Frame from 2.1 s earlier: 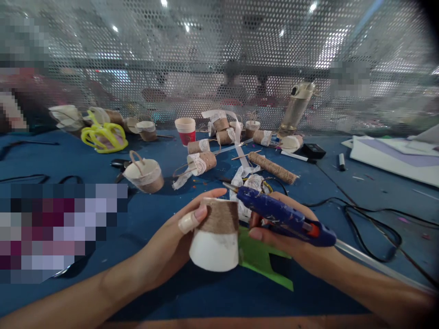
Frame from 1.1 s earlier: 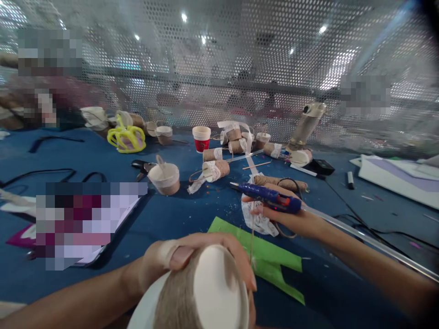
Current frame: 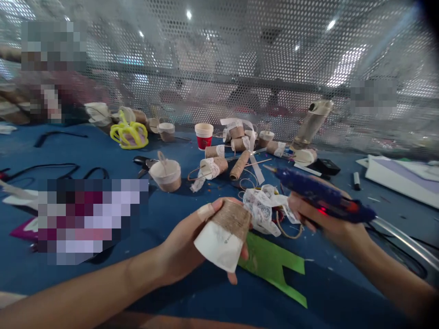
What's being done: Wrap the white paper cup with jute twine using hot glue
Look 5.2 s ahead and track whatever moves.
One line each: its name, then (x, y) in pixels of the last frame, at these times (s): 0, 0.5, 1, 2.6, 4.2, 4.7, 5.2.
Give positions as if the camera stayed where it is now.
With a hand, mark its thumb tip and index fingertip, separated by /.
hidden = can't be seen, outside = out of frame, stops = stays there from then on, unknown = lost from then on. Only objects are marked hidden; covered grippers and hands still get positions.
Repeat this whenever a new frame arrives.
white paper cup wrapped in twine: (224, 235) (223, 221) (225, 224) (227, 222) (222, 226) stops
blue hot glue gun: (321, 196) (315, 254) (310, 253) (311, 263) hidden hidden hidden
left hand: (219, 201)/(243, 208) (217, 195)/(232, 196) (225, 199)/(231, 196) (227, 200)/(230, 195) (220, 197)/(231, 196) (215, 195)/(230, 192) (222, 196)/(235, 195)
right hand: (289, 204)/(298, 206) (283, 257)/(302, 259) (284, 262)/(301, 260) (285, 260)/(306, 264) unknown

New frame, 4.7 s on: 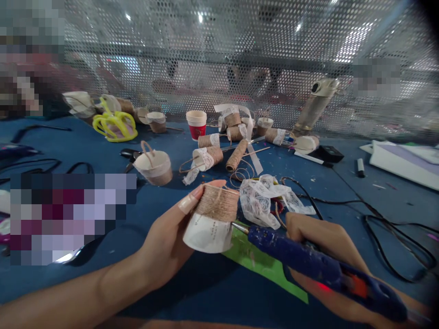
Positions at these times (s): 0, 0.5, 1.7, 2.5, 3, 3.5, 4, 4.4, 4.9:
white paper cup wrapped in twine: (213, 220) (215, 222) (230, 241) (228, 230) (233, 234) (237, 241) (238, 236) (235, 234) (233, 233)
blue hot glue gun: hidden hidden (318, 253) (311, 218) (303, 213) (295, 212) (298, 214) (301, 224) (299, 232)
left hand: (205, 188)/(223, 184) (211, 189)/(227, 188) (234, 211)/(240, 212) (225, 202)/(231, 200) (225, 206)/(232, 199) (228, 218)/(236, 207) (227, 209)/(243, 199) (231, 209)/(246, 202) (235, 212)/(239, 203)

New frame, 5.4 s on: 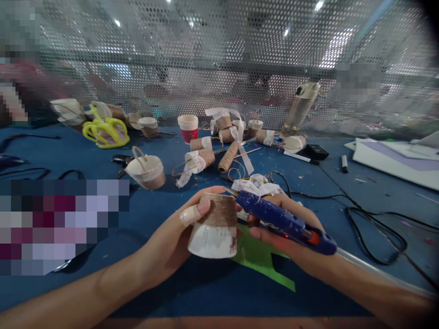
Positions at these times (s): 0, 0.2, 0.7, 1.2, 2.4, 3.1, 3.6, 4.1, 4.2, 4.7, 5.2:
white paper cup wrapped in twine: (215, 226) (207, 233) (209, 274) (205, 223) (204, 225) (210, 230) (202, 225) (208, 228) (209, 227) (205, 220) (206, 219)
blue hot glue gun: (283, 222) (288, 204) (232, 169) hidden (301, 259) (300, 262) (303, 261) (300, 264) (299, 263) (293, 258) (293, 259)
left hand: (213, 199)/(225, 194) (204, 198)/(229, 200) (209, 226)/(238, 219) (194, 189)/(212, 169) (203, 196)/(215, 195) (208, 203)/(222, 200) (196, 196)/(217, 188) (207, 204)/(220, 195) (208, 207)/(221, 197) (207, 200)/(217, 193) (210, 201)/(217, 187)
right hand: (251, 231)/(258, 222) (262, 211)/(266, 207) (215, 191)/(218, 184) unknown

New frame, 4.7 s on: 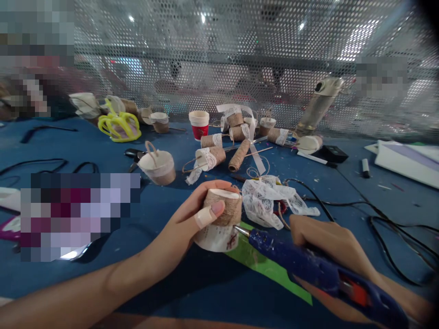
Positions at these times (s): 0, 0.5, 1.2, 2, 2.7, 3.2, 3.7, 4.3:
white paper cup wrapped in twine: (219, 221) (220, 220) (218, 218) (222, 218) (223, 223) (220, 218) (217, 217) (238, 259)
blue hot glue gun: (316, 271) (316, 271) (318, 268) (326, 273) (326, 276) (318, 273) (317, 266) (323, 233)
left hand: (222, 200)/(232, 193) (225, 202)/(231, 186) (215, 187)/(226, 184) (215, 190)/(227, 190) (219, 191)/(230, 193) (219, 192)/(230, 189) (214, 184)/(228, 184) (243, 224)/(254, 224)
right hand: (297, 252)/(313, 263) (296, 254)/(314, 262) (296, 243)/(317, 259) (300, 253)/(318, 265) (300, 259)/(319, 266) (294, 246)/(320, 259) (298, 235)/(314, 253) (277, 230)/(285, 228)

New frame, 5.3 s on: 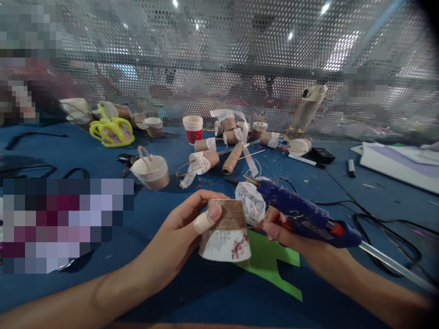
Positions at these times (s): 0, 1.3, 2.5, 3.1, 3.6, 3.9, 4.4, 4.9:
white paper cup wrapped in twine: (226, 230) (235, 236) (224, 240) (225, 284) (214, 225) stops
blue hot glue gun: (305, 214) (288, 215) (314, 214) (284, 211) (323, 270) (316, 270) (317, 273) (316, 274)
left hand: (221, 208)/(222, 208) (226, 217)/(232, 208) (225, 219)/(239, 211) (223, 249)/(257, 216) (210, 201)/(219, 176) (208, 197)/(214, 174) (210, 202)/(213, 172) (210, 203)/(212, 172)
right hand: (264, 226)/(271, 230) (259, 226)/(261, 219) (275, 212)/(282, 208) (258, 223)/(261, 211) (286, 251)/(307, 266) (280, 247)/(306, 263) (282, 253)/(305, 263) (283, 259)/(304, 264)

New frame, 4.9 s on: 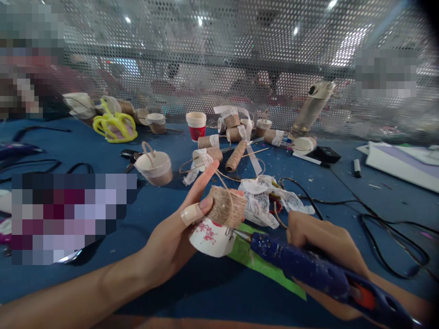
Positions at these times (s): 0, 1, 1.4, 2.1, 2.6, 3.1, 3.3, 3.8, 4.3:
left hand: (215, 199)/(216, 169) (210, 195)/(207, 170) (212, 201)/(214, 170) (211, 194)/(226, 180) (207, 191)/(226, 182) (212, 192)/(229, 182) (212, 193)/(230, 182) (210, 192)/(227, 181) (202, 191)/(226, 181)
right hand: (288, 257)/(310, 264) (290, 261)/(312, 266) (291, 262)/(312, 266) (291, 240)/(312, 262) (294, 254)/(311, 260) (286, 242)/(311, 262) (288, 243)/(312, 263) (287, 244)/(312, 263) (292, 254)/(312, 261)

